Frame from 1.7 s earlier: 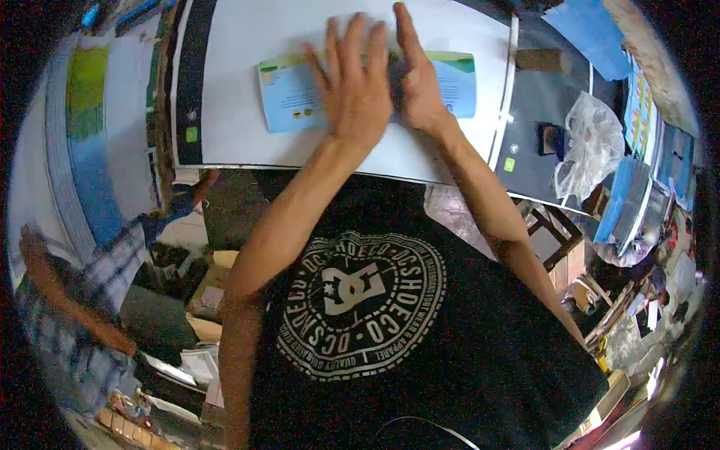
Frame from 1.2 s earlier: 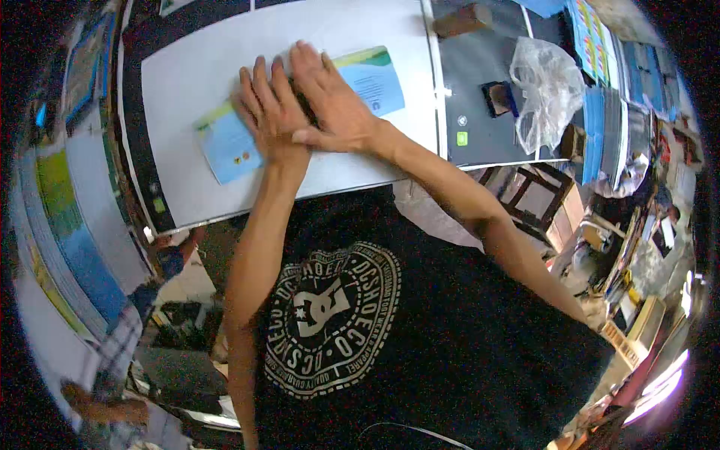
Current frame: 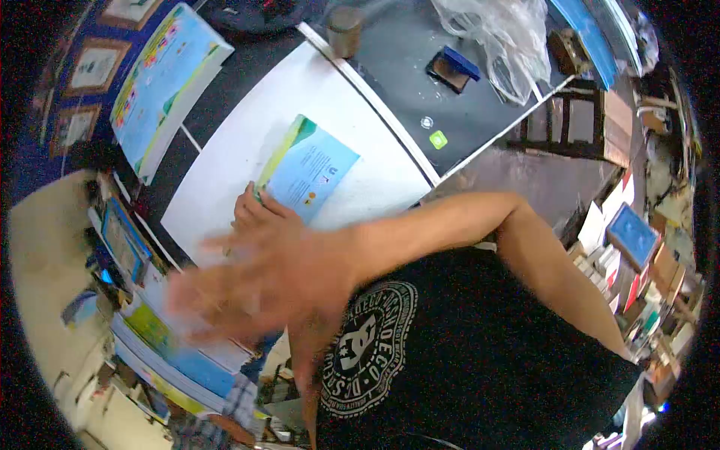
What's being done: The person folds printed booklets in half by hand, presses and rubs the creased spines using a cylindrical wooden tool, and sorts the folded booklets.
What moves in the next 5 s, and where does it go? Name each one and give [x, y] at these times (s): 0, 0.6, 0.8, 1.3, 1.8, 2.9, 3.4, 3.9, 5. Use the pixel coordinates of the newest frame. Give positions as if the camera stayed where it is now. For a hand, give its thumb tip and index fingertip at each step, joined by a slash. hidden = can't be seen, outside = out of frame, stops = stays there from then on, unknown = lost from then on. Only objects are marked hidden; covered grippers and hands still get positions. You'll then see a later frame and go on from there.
stack of folded blue and green booklets: [281, 197] [291, 196] [292, 192] [295, 188] [284, 193] [271, 221] [272, 216] [287, 211] [276, 212]
cylindrical wooden tool: [344, 30] [344, 30] [344, 30] [344, 30] [344, 30] [344, 30] [344, 27] [332, 108] [368, 190]
left hand: [265, 191]/[250, 186] [262, 196]/[244, 194] [262, 195]/[245, 194] [264, 190]/[247, 189] [261, 185]/[250, 187] [301, 234]/[260, 214] [282, 231]/[265, 208] [309, 225]/[272, 201] [307, 227]/[264, 207]
right hand: [313, 386]/[198, 334] outside unknown

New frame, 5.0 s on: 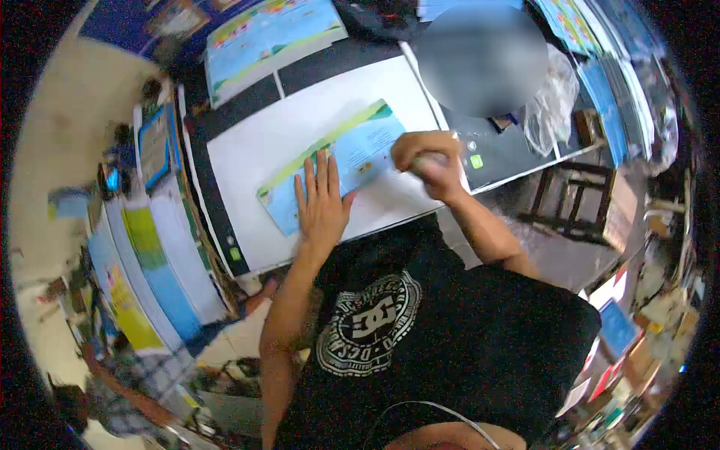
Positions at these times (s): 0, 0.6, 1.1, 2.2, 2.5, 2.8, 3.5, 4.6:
stack of folded blue and green booklets: [335, 166] [328, 171] [323, 176] [314, 172] [315, 172] [310, 178] stops
cylindrical wooden tool: [425, 164] [404, 143] [346, 186] [395, 132] [410, 129] [408, 132] [356, 184] [299, 237]
left hand: [354, 191]/[328, 157] [313, 193]/[301, 160] [311, 196]/[291, 169] [346, 187]/[322, 151] [347, 188]/[321, 152] [343, 195]/[316, 159] [300, 185]/[282, 171] [299, 186]/[281, 172]
right hand: [406, 160]/[401, 160] [401, 115]/[391, 133] [322, 188]/[331, 196] [397, 111]/[385, 126] [430, 118]/[402, 120] [372, 162]/[356, 156] [339, 200]/[334, 209] [273, 259]/[281, 252]

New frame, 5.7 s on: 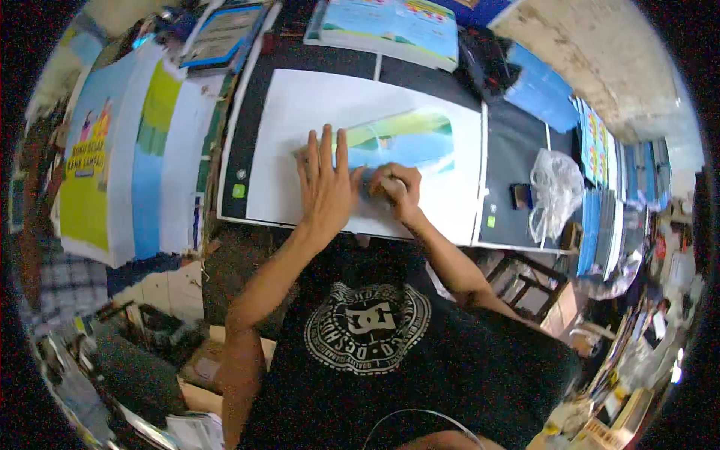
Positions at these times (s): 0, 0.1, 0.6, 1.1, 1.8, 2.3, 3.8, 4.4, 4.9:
cylindrical wooden tool: [386, 187] [403, 179] [425, 179] [480, 179] [491, 166] [475, 161] [449, 164] [503, 127] [506, 124]
left hand: [358, 171]/[339, 131] [357, 175]/[339, 139] [362, 170]/[342, 139] [359, 171]/[341, 140] [365, 167]/[347, 136] [362, 169]/[342, 138] [354, 155]/[337, 131] [356, 156]/[333, 133] [384, 132]/[361, 110]
right hand: [386, 180]/[380, 183] [418, 166]/[399, 172] [423, 174]/[411, 178] [474, 169]/[456, 169] [505, 161]/[480, 157] [481, 150]/[462, 154] [440, 163]/[440, 163] [499, 117]/[497, 118] [503, 118]/[502, 115]

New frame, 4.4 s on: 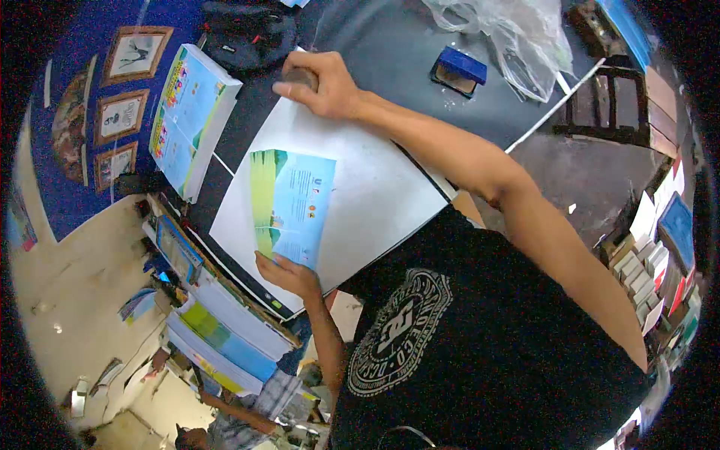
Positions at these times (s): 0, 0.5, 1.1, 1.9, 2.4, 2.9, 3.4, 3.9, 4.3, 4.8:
stack of folded blue and green booklets: [290, 214] [285, 219] [310, 223] [297, 242] [300, 244] [287, 257] [286, 258] [284, 262] [280, 268] [272, 282]
left hand: [277, 254]/[256, 252] [259, 236]/[240, 236] [270, 254]/[257, 246] [280, 307]/[273, 294] [282, 243]/[278, 226] [276, 274]/[284, 257] [279, 281]/[277, 263] [269, 274]/[269, 258] [262, 275]/[269, 262] [259, 298]/[265, 278]
right hand: [277, 94]/[287, 81] [277, 90]/[290, 65] [281, 90]/[279, 57] [303, 194]/[315, 138] [331, 241]/[339, 204] [359, 184]/[358, 162] [411, 144]/[434, 105] [298, 231]/[283, 214] [269, 254]/[274, 236] [269, 283]/[295, 265]

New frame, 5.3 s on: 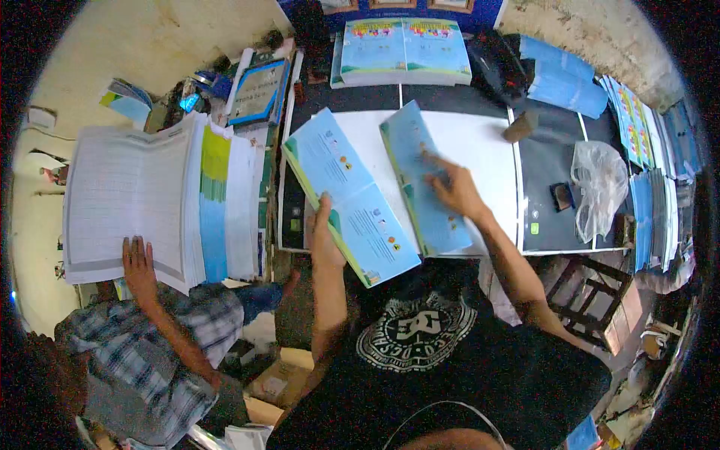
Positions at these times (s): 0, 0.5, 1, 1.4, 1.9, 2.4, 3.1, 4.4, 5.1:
stack of folded blue and green booklets: [351, 197] [384, 193] [365, 196] [367, 192] [379, 193] [373, 191] [384, 185] [374, 181] [385, 176]
left hand: [325, 196]/[334, 190] [355, 197]/[371, 188] [331, 199]/[347, 191] [334, 199]/[355, 188] [350, 198]/[370, 189] [339, 196]/[359, 191] [350, 186]/[372, 175] [344, 182]/[364, 174] [355, 176]/[378, 171]
right hand: [424, 178]/[422, 163] [392, 181]/[398, 197] [403, 179]/[406, 189] [395, 178]/[400, 179] [389, 184]/[392, 192] [392, 176]/[391, 183] [394, 175]/[398, 177] [388, 171]/[391, 169] [402, 158]/[402, 152]

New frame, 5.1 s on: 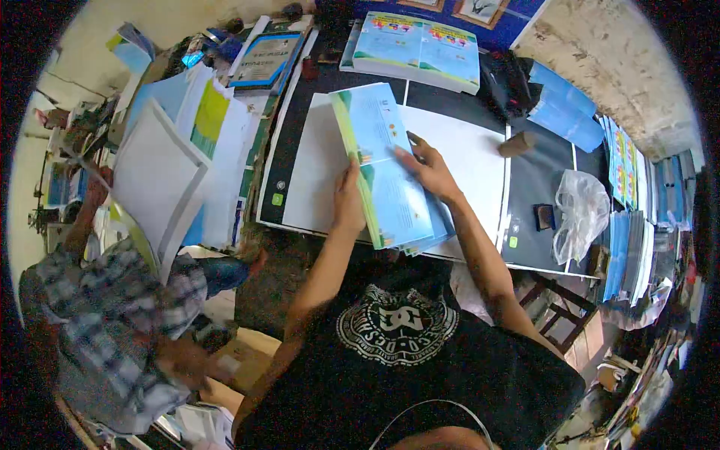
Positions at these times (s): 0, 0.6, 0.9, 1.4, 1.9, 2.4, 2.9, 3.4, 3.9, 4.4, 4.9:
stack of folded blue and green booklets: [380, 164] [364, 171] [344, 168] [345, 176] [381, 170] [377, 172] [359, 165] [376, 172] [379, 168] [387, 178] [380, 175]
left hand: [351, 159]/[373, 159] [330, 162]/[347, 164] [308, 171]/[327, 168] [316, 171]/[330, 171] [354, 164]/[368, 167] [347, 165]/[362, 164] [338, 163]/[348, 163] [344, 167]/[355, 165] [358, 163]/[369, 164] [350, 164]/[368, 164] [351, 171]/[367, 172]
right hand: [401, 149]/[400, 145] [405, 156]/[405, 147] [409, 158]/[409, 134] [405, 169]/[414, 140] [401, 167]/[404, 162] [405, 166]/[405, 163] [408, 169]/[408, 155] [405, 166]/[405, 157] [417, 172]/[412, 146] [401, 166]/[407, 162] [400, 170]/[405, 163]

